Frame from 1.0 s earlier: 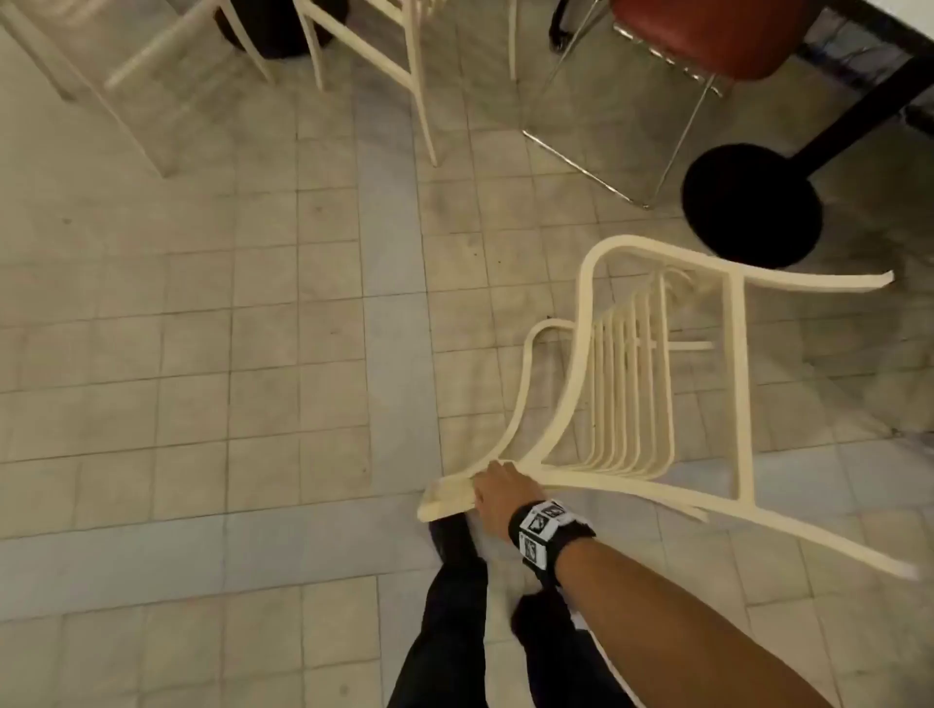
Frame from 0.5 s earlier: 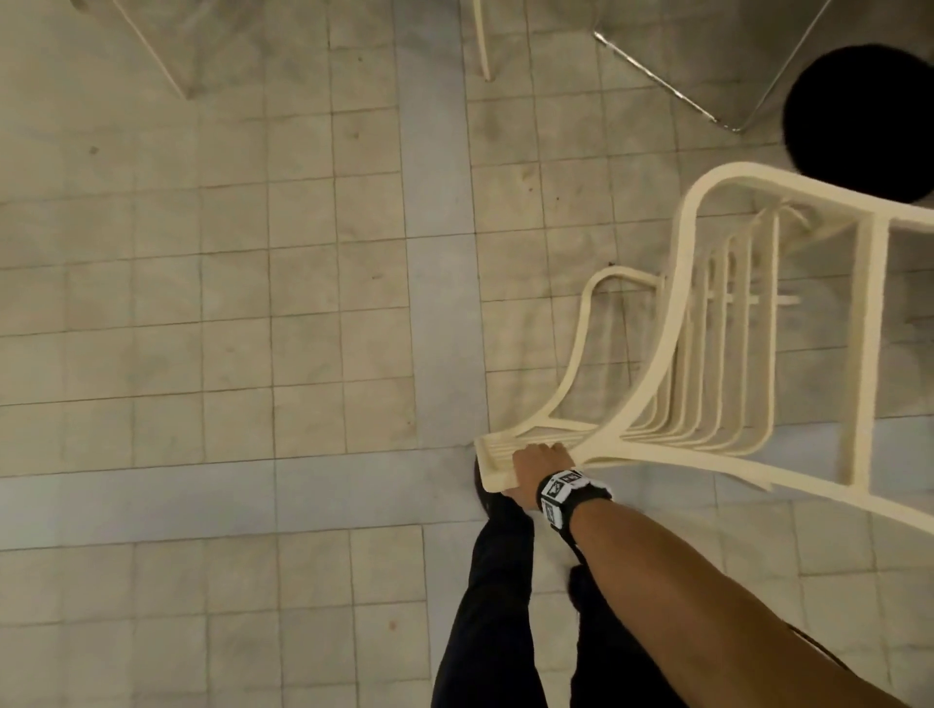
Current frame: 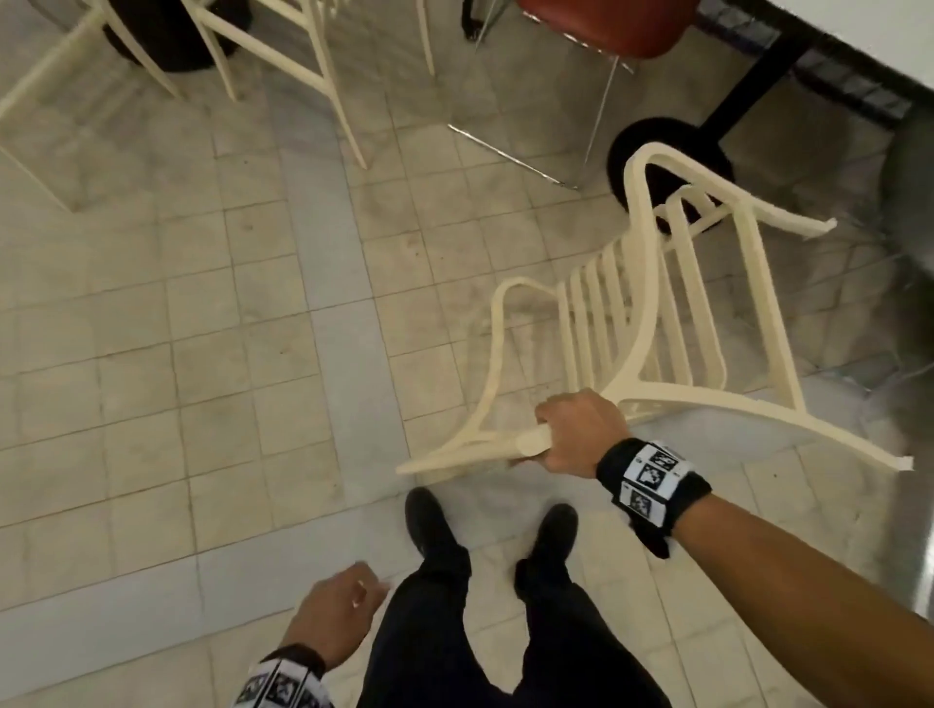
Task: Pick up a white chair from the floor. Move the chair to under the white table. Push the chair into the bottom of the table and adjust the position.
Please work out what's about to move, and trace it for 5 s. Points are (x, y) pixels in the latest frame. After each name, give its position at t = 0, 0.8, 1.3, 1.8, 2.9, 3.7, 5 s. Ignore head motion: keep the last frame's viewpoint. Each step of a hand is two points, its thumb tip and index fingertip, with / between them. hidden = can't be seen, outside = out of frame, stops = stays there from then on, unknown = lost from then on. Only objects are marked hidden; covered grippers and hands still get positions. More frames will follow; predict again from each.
white slatted armchair: (620, 350) outside (931, 455) (882, 417) (845, 329) (816, 169) (840, 115)
left hand: (392, 578)/(376, 602) (776, 506)/(761, 468) (856, 506)/(854, 489) (742, 442)/(757, 439) (665, 305)/(646, 311) (689, 145)/(662, 152) (750, 142)/(756, 148)
right hand: (523, 457)/(547, 439) outside outside outside outside outside (922, 235)/(926, 245)

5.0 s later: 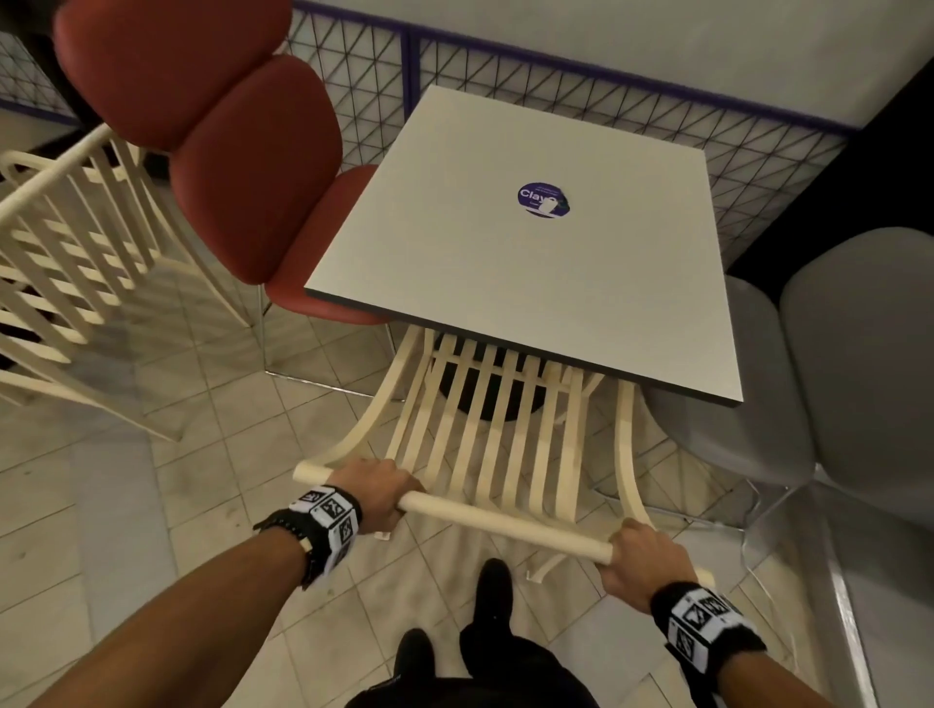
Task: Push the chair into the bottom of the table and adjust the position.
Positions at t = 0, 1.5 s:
left hand: (402, 505)/(423, 493) (382, 490)/(371, 471)
right hand: (596, 563)/(611, 563) (605, 549)/(601, 529)

